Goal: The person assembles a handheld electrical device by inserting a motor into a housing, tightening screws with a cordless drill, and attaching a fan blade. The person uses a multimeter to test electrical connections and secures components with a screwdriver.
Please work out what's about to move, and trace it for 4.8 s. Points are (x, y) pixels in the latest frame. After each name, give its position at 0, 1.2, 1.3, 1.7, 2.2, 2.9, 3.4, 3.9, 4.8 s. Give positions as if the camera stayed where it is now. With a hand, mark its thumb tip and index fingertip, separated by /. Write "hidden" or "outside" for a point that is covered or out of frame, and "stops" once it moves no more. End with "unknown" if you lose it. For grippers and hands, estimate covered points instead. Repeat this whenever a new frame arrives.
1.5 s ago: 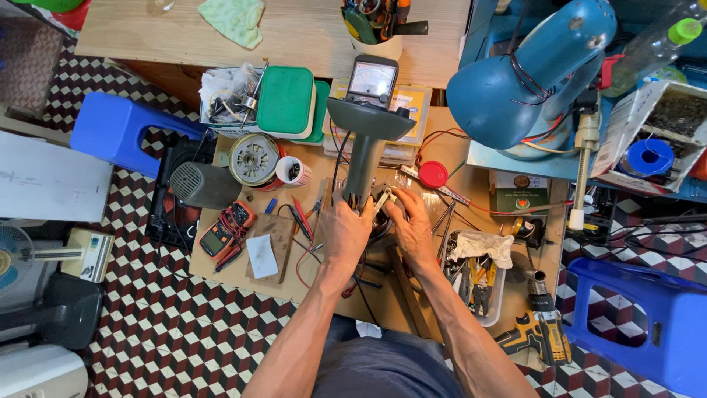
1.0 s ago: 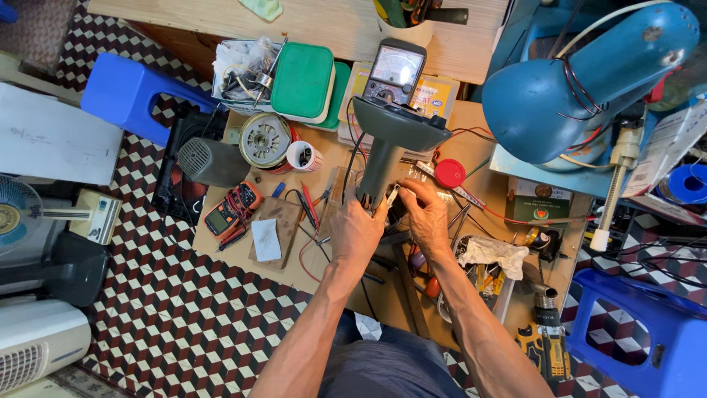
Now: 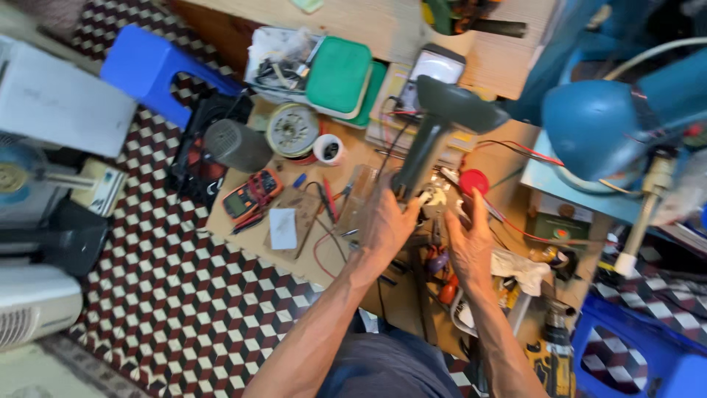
dark green fan stand with motor: (425, 147) (380, 142) stops
silver slotted motor end cover: (291, 128) (291, 128) (291, 128) (291, 128) (291, 128) (291, 134) (292, 137) (279, 141) (258, 184)
left hand: (417, 198)/(396, 174) (284, 193)/(289, 186) (287, 195)/(294, 189) (280, 206)/(287, 206) (277, 155)/(266, 135) (296, 148)/(282, 127) (296, 145)/(289, 130) (282, 152)/(276, 138) (266, 197)/(258, 185)
right hand: (448, 212)/(473, 187) (278, 241)/(296, 206) (270, 237)/(293, 205) (275, 230)/(300, 205) (261, 236)/(281, 210) (269, 241)/(297, 217) (274, 240)/(299, 218) (273, 235)/(297, 212) (253, 221)/(269, 203)

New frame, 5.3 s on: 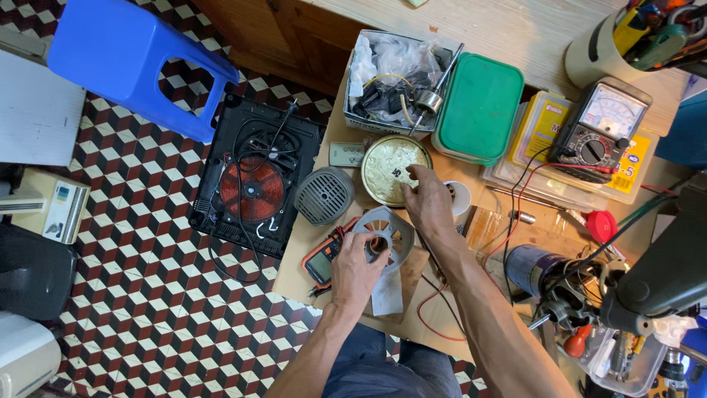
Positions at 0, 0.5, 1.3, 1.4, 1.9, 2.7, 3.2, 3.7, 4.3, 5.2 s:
silver slotted motor end cover: (382, 238) (380, 238) (379, 239) (380, 239) (382, 237) (397, 168) (404, 169) stops
small dark screws: (397, 172) (401, 171) (400, 171) (403, 170) (430, 184) (489, 216) (479, 269) (578, 348) (608, 355) hidden
yellow and black cordless drill: (666, 387) (666, 387) (666, 387) (666, 387) (666, 387) (666, 387) (666, 387) (666, 387) (666, 387) (634, 377)
left hand: (387, 252)/(371, 237) (385, 254)/(369, 239) (385, 255)/(369, 241) (385, 255)/(370, 241) (389, 250)/(372, 236) (404, 177)/(389, 159) (463, 269)/(473, 270) (557, 334)/(561, 336) (600, 349)/(598, 346) (614, 353)/(611, 349)
right hand: (403, 184)/(411, 169) (399, 181)/(406, 172) (403, 178)/(406, 171) (403, 177)/(408, 168) (406, 173)/(406, 167) (500, 225)/(493, 216) (490, 272)/(480, 266) (576, 351)/(566, 332) (618, 368)/(601, 353) (599, 358)/(600, 358)

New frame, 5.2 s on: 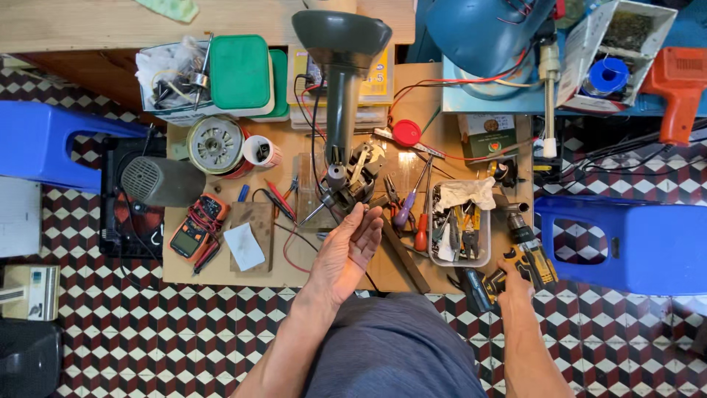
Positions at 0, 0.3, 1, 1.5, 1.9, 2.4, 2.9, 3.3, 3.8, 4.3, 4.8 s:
yellow and black cordless drill: (528, 262) (571, 307) (522, 248) (519, 239) (515, 222) (463, 152) (447, 130) (440, 130) (410, 106) (401, 80) (397, 82)
left hand: (354, 212)/(362, 212) (362, 207)/(374, 209) (366, 172)/(379, 174) (366, 173)/(379, 174) (362, 171)/(375, 168) (369, 149)/(372, 141) (373, 150)/(368, 140) (371, 149)/(367, 139) (360, 180)/(360, 171) (329, 152)/(328, 138) (333, 159)/(336, 146)
right hand: (500, 259)/(506, 260) (535, 298)/(551, 299) (482, 262)/(484, 259) (481, 256)/(483, 251) (483, 250)/(490, 241) (439, 180)/(448, 176) (425, 158)/(434, 152) (418, 159)/(428, 149) (393, 145)/(403, 121) (401, 134)/(417, 130) (393, 136)/(402, 125)

